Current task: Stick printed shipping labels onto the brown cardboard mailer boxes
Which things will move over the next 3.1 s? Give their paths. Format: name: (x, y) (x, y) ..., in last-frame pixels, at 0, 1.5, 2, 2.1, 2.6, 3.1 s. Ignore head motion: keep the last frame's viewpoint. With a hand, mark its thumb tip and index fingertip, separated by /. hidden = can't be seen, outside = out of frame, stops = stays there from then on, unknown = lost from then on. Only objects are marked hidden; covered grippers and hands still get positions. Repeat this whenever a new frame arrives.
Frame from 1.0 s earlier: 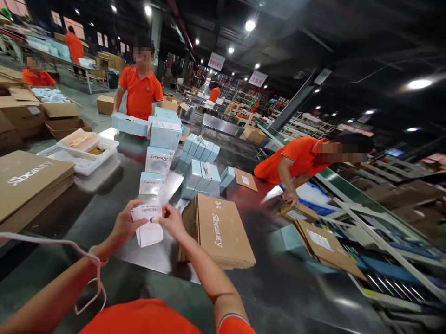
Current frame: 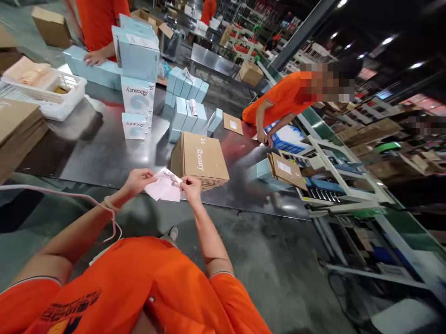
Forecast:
bunch of printed shipping labels: hidden (203, 185) (203, 187) (201, 185) (180, 206) (187, 195)
single white shipping label: hidden hidden hidden hidden (216, 146) (201, 162)

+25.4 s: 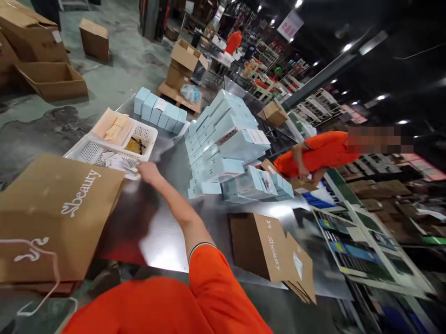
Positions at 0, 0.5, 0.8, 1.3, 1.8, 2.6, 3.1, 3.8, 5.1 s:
bunch of printed shipping labels: (256, 136) (253, 137) (251, 135) (232, 204) (192, 249) (146, 236) (140, 251) (209, 276) (301, 328)
thin rubber band: hidden hidden hidden (231, 203) (195, 242) (157, 136) (142, 145) hidden hidden
right hand: (138, 172)/(137, 173) (249, 147)/(257, 130) (248, 143)/(242, 144) (249, 197)/(236, 198) (208, 241)/(205, 236) (157, 132)/(156, 130) (148, 145)/(145, 147) (207, 253)/(208, 249) (297, 313)/(288, 301)

